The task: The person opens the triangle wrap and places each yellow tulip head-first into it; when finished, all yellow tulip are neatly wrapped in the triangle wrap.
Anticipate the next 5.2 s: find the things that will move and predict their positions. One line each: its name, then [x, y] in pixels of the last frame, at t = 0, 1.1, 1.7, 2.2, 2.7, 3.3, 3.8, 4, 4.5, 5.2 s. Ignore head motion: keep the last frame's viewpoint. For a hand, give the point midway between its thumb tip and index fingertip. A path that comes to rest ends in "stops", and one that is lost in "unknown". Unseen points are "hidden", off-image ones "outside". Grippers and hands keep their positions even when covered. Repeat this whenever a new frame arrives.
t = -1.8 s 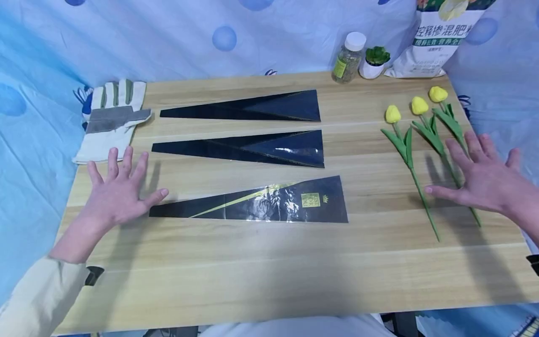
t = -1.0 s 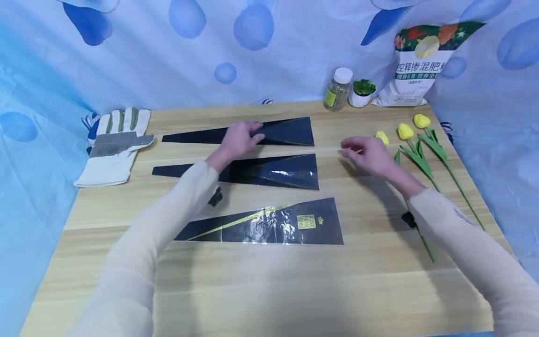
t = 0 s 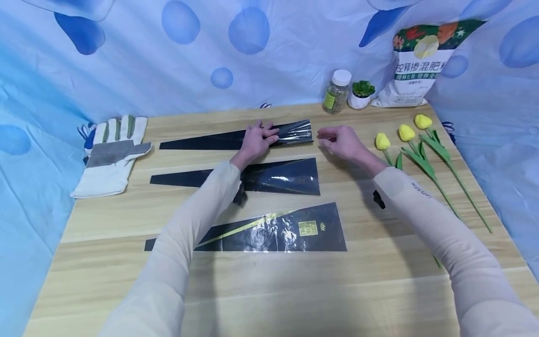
yellow artificial tulip: [401, 182] [401, 182] [401, 182] [406, 194] [405, 197] [406, 184] [404, 175] [401, 166] [387, 144] [390, 96]
right hand: [317, 137] [412, 182] [406, 198] [404, 199] [404, 199] [403, 192] [398, 181] [393, 172] [378, 148] [380, 99]

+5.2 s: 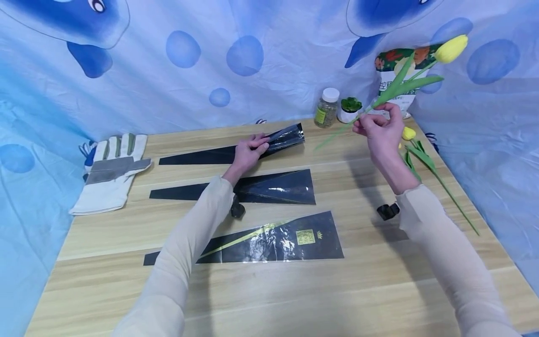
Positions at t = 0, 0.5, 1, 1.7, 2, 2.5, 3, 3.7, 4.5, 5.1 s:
yellow artificial tulip: [373, 106] [365, 103] [353, 107] [353, 107] [342, 114] [328, 120] [323, 129] [318, 135] [312, 143] [309, 144]
right hand: [366, 111] [357, 106] [344, 112] [345, 112] [333, 119] [318, 124] [310, 134] [305, 140] [304, 149] [335, 137]

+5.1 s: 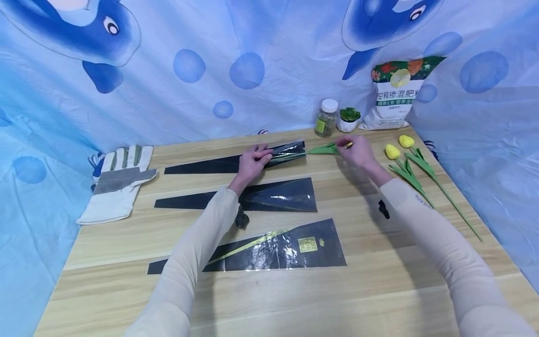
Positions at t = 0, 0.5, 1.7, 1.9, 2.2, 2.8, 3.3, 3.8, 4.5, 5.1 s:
yellow artificial tulip: [309, 152] [309, 152] [310, 152] [310, 152] [309, 152] [307, 153] [297, 156] [285, 160] [276, 161] [275, 162]
right hand: [334, 145] [337, 143] [338, 144] [338, 145] [336, 146] [334, 147] [323, 151] [311, 156] stops

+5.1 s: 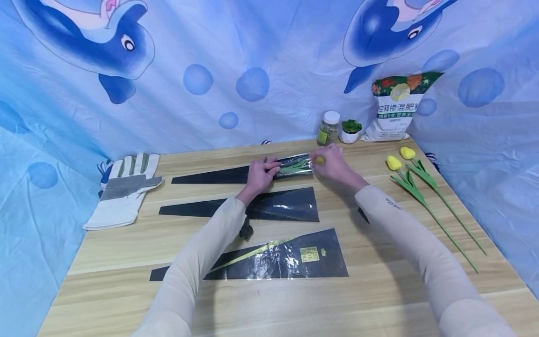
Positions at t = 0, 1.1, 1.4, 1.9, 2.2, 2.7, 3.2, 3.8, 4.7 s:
yellow artificial tulip: [278, 170] [272, 172] [266, 171] [258, 171] [256, 171] [252, 168] [251, 166] stops
left hand: [275, 166] [276, 165] [277, 163] [277, 162] [279, 162] [277, 159] [276, 164] [279, 193] [282, 195]
right hand: [310, 164] [314, 163] [313, 162] [307, 159] [301, 160] [317, 157] [339, 176] [333, 191] [325, 191]

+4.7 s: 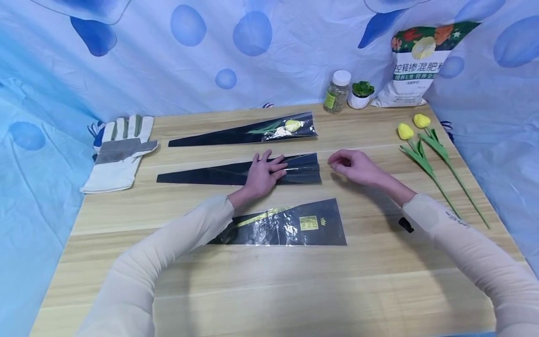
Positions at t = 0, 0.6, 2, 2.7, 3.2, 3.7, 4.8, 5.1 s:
left hand: [282, 168] [281, 165] [275, 158] stops
right hand: [328, 165] [326, 166] [317, 164] [378, 156] [432, 175] [437, 181] [436, 185] [431, 183]

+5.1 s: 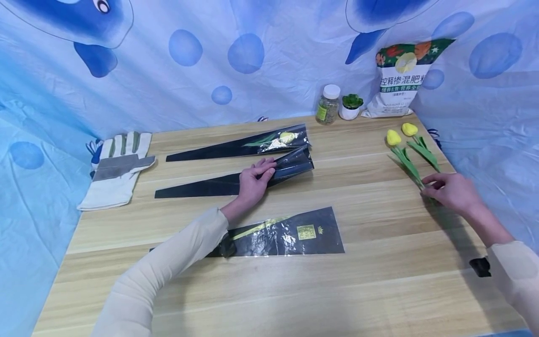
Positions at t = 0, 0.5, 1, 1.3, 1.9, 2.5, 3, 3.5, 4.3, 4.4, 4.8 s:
yellow artificial tulip: [419, 181] [410, 170] [401, 156] [394, 147] [382, 131] [374, 127] [370, 121] [375, 120] [352, 138] [348, 141] [340, 149]
right hand: [422, 187] [412, 181] [399, 170] [389, 157] [370, 141] [360, 138] [356, 130] [364, 126] [338, 145] [334, 147] [325, 156]

